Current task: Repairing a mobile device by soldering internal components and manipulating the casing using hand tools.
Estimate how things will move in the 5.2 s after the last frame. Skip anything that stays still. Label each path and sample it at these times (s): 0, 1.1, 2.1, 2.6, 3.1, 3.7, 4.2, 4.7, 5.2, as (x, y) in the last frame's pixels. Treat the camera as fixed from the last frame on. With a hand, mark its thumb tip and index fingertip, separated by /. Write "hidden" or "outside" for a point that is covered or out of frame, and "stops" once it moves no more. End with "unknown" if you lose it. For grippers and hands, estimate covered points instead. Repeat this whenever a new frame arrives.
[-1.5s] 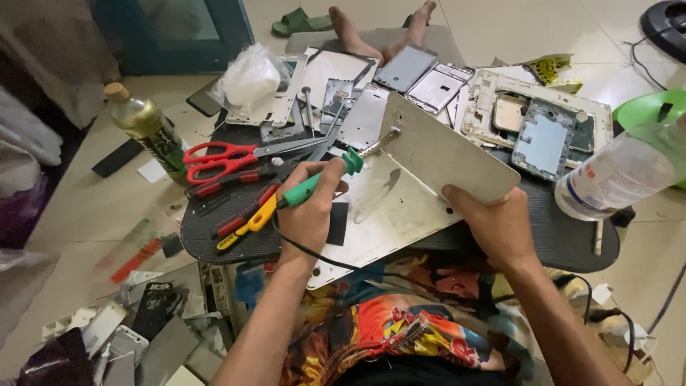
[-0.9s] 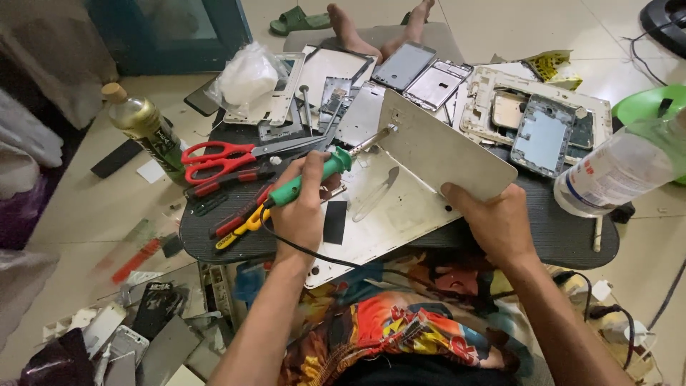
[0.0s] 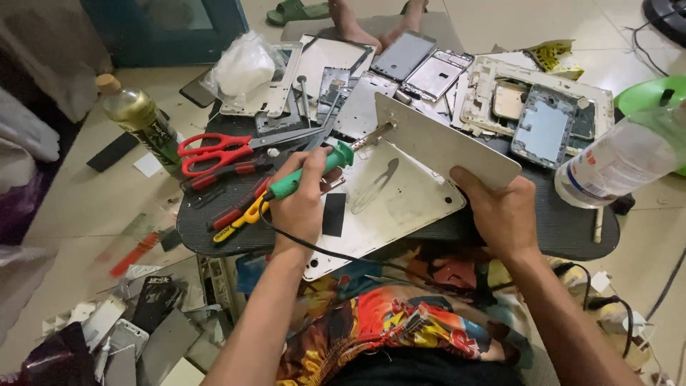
flat silver metal casing plate: (445, 143) (445, 144) (445, 147) (444, 145) (444, 145) (445, 145) (445, 144) (445, 143) (457, 136)

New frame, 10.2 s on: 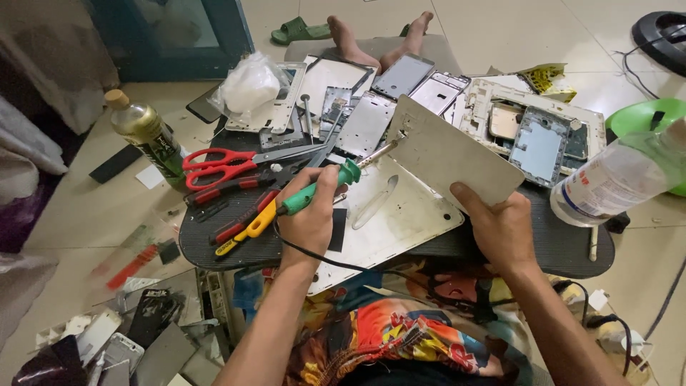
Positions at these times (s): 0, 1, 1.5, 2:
flat silver metal casing plate: (452, 154) (451, 157) (466, 151) (462, 175)
left hand: (334, 167)/(340, 169) (330, 163)/(336, 166) (328, 159)/(338, 169) (317, 165)/(336, 174)
right hand: (456, 189)/(464, 189) (456, 190)/(467, 192) (466, 179)/(477, 184) (480, 177)/(515, 160)

